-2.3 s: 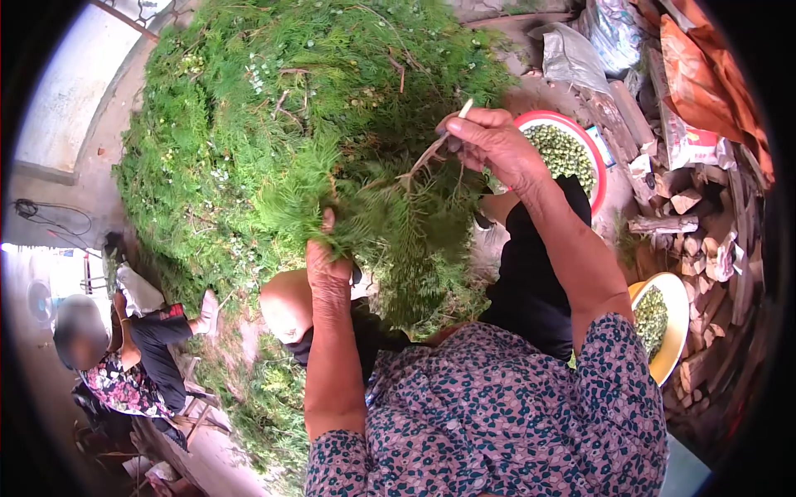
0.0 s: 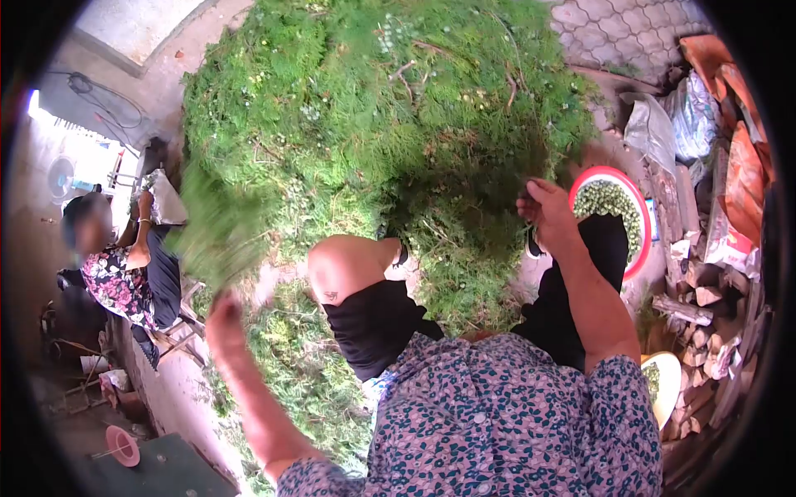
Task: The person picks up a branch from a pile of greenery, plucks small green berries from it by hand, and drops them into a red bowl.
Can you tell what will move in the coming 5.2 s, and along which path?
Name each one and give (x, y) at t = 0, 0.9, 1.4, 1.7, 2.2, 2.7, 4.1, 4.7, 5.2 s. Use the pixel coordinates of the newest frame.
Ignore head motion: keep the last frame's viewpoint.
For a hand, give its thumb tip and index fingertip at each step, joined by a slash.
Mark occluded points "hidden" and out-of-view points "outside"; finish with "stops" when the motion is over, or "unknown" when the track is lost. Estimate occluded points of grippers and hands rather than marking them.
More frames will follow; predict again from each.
small cypress sprig: hidden hidden (479, 194) (490, 187) (500, 182) (504, 187) stops
left hand: (230, 309)/(224, 293) (417, 221)/(422, 216) (463, 271)/(465, 253) (232, 334)/(231, 327) (292, 303)/(266, 292) (269, 270)/(242, 260) (274, 290)/(290, 292) (348, 306)/(333, 289) (330, 223)/(325, 218)
right hand: (531, 184)/(525, 180) (493, 213)/(493, 214) (481, 203)/(482, 206) (499, 196)/(497, 195) (509, 199)/(505, 196) (512, 203)/(510, 201) stops

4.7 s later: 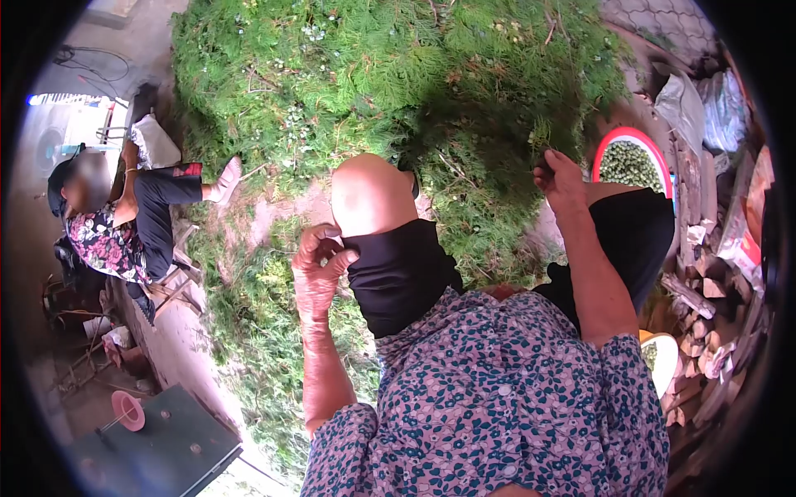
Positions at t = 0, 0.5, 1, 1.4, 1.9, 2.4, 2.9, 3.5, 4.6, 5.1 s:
small cypress sprig: (541, 135) (539, 134) (519, 111) (485, 125) (456, 157) (489, 164) (491, 179) (497, 186) (489, 172) (422, 151)
left hand: (357, 255)/(340, 234) (338, 152)/(331, 147) (312, 108)/(307, 102) (476, 146)/(477, 141) (467, 157)/(468, 153) (499, 183)/(501, 180) (499, 189)/(498, 186) (503, 190)/(499, 199) (495, 182)/(498, 171) (414, 154)/(412, 136)
right hand: (549, 151)/(545, 147) (544, 149)/(542, 147) (542, 141)/(532, 136) (513, 168)/(497, 164) (494, 184)/(483, 175) (510, 167)/(505, 156) (510, 173)/(499, 179) (508, 167)/(502, 178) (562, 153)/(556, 156) (642, 176)/(653, 171)

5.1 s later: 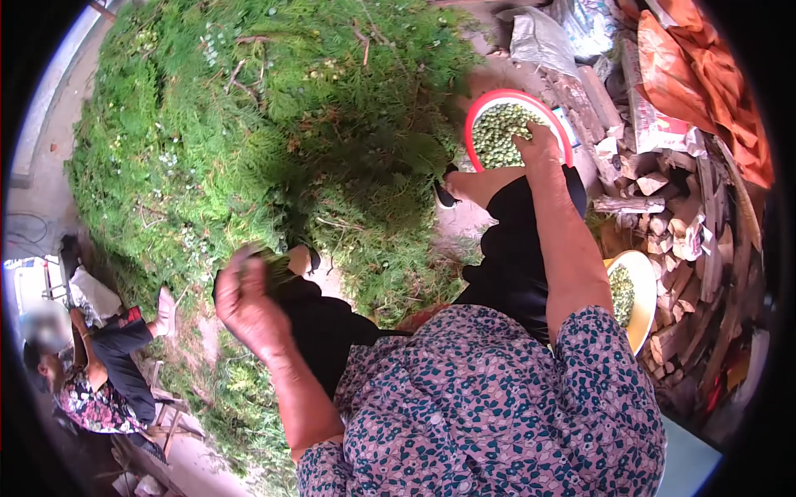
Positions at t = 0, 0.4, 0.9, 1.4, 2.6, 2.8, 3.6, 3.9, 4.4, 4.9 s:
small cypress sprig: (259, 258) (209, 398) hidden hidden hidden hidden hidden hidden hidden hidden
cypress branch with green berries: hidden hidden hidden (369, 188) (359, 165) (347, 163) (279, 114) (295, 114) (296, 95) (304, 102)
left hand: (253, 265)/(244, 251) (213, 408)/(210, 407) (223, 397)/(220, 392) (305, 263)/(303, 249) (285, 205)/(285, 195) (283, 207)/(283, 197) (240, 128)/(237, 115) (268, 96)/(268, 92) (275, 89)/(275, 83) (282, 91)/(287, 89)
right hand: (513, 137)/(523, 124) (422, 175)/(416, 165) (395, 223)/(387, 202) (400, 208)/(402, 205) (348, 210)/(347, 187) (318, 200)/(314, 180) (268, 69)/(270, 73) (282, 101)/(282, 107) (287, 78)/(286, 60) (289, 78)/(285, 80)

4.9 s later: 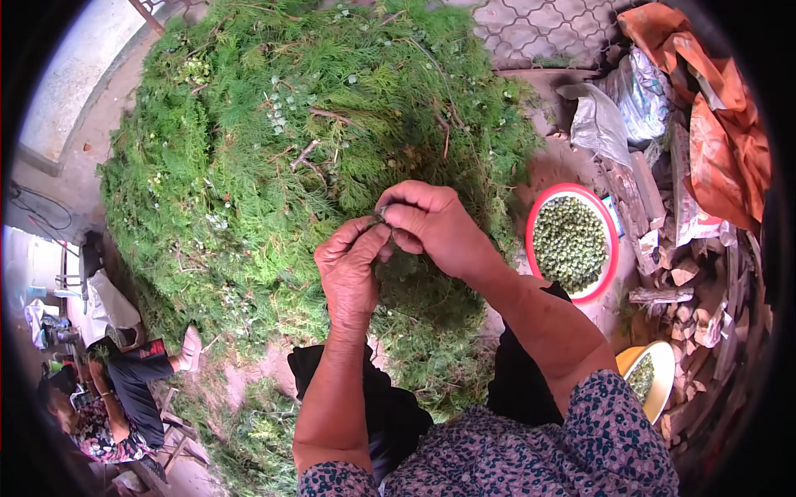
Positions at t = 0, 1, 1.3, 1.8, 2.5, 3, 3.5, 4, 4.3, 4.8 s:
cypress branch with green berries: (408, 255) (384, 261) (398, 255) (405, 254) (414, 260) (412, 255) (412, 253) (414, 257) (410, 255) (405, 252)
left hand: (379, 226)/(382, 222) (341, 215)/(339, 202) (376, 225)/(372, 207) (383, 234)/(381, 224) (393, 233)/(391, 227) (380, 225)/(381, 223) (377, 222)/(376, 219) (393, 227)/(393, 226) (379, 222)/(380, 222) (382, 221)/(385, 227)
right hand: (389, 216)/(384, 215) (368, 245)/(373, 249) (369, 255)/(371, 255) (380, 263)/(376, 252) (396, 221)/(396, 211) (418, 178)/(407, 194) (406, 199)/(392, 203) (397, 205)/(399, 203) (416, 178)/(412, 181) (392, 225)/(396, 221)

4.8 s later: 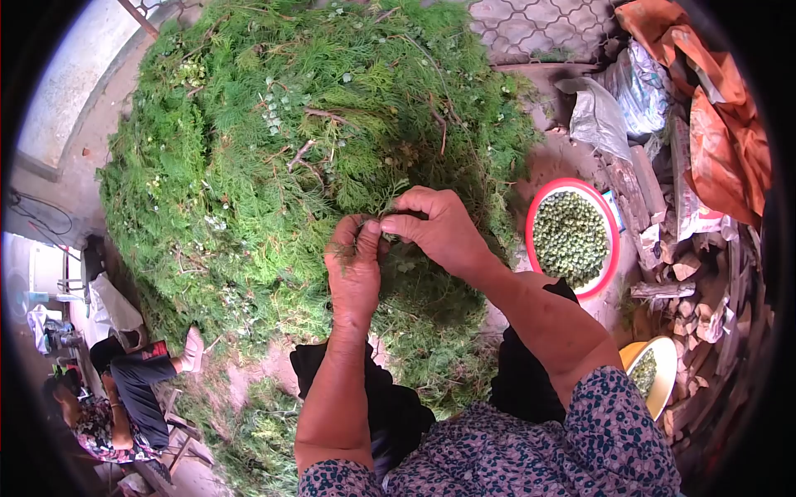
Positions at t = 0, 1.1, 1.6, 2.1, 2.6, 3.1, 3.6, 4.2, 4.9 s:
cypress branch with green berries: (400, 251) (428, 260) (454, 272) (447, 271) (418, 277) (410, 251) (405, 245) (400, 251) (393, 247)
left hand: (377, 220)/(380, 226) (407, 225)/(408, 233) (385, 223)/(388, 229) (375, 215)/(378, 227) (340, 219)/(352, 213) (397, 246)/(392, 223) (397, 243)/(397, 235) (397, 245)/(399, 236) (378, 225)/(376, 218)
right hand: (387, 224)/(391, 220) (425, 228)/(427, 210) (588, 200)/(581, 188) (543, 206)/(534, 195) (429, 280)/(416, 259) (418, 233)/(402, 220) (414, 238)/(396, 218) (413, 242)/(399, 226) (405, 229)/(401, 218)

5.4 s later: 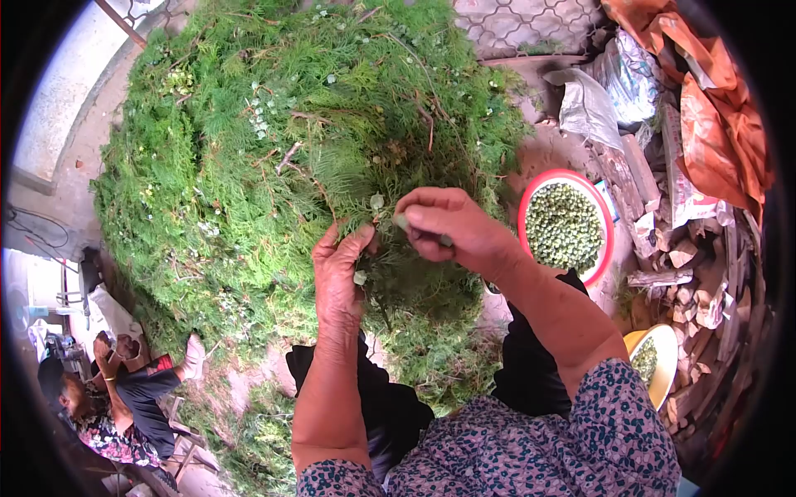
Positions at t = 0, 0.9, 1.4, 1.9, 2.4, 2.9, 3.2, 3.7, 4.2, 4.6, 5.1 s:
cypress branch with green berries: (383, 246) (405, 231) (395, 242) (387, 242) (407, 249) (458, 285) (475, 330) (462, 431) (454, 413) (447, 384) (452, 371)
left hand: (367, 229)/(366, 221) (397, 244)/(392, 234) (396, 232)/(395, 225) (371, 224)/(369, 216) (364, 224)/(366, 226) (362, 276)/(373, 270) (389, 346)/(395, 329) (403, 407)/(412, 397) (421, 418)/(422, 384) (443, 406)/(429, 387) (438, 399)/(437, 379)
right hand: (413, 214)/(403, 221) (401, 226)/(400, 219) (410, 201)/(407, 204) (422, 207)/(417, 205) (465, 188)/(457, 186) (609, 201)/(608, 189) (631, 201)/(626, 194) (492, 440)/(490, 433) (473, 420)/(469, 408) (463, 415)/(457, 401) (478, 375)/(469, 357)

